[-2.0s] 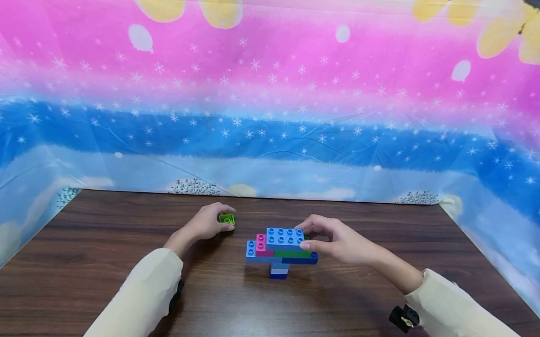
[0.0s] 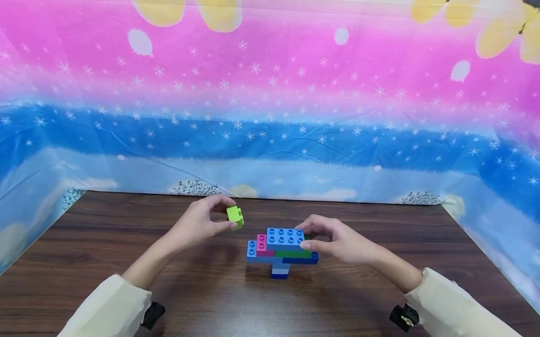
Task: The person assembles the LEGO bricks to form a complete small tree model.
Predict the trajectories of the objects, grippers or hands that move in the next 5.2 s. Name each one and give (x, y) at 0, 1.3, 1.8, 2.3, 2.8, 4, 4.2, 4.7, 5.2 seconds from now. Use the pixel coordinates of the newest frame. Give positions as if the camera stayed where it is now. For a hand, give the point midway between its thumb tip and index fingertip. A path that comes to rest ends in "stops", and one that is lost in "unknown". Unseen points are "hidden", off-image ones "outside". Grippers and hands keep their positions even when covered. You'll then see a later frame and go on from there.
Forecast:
lime green square brick: (235, 217) (289, 229) stops
left hand: (233, 214) (281, 223) stops

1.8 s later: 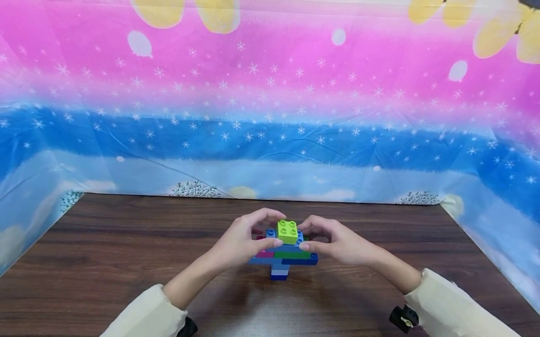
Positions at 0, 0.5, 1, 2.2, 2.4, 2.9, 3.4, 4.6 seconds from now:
left hand: (279, 227) (279, 225) (280, 226) (281, 226) (280, 225) (280, 225) (279, 225) (256, 233)

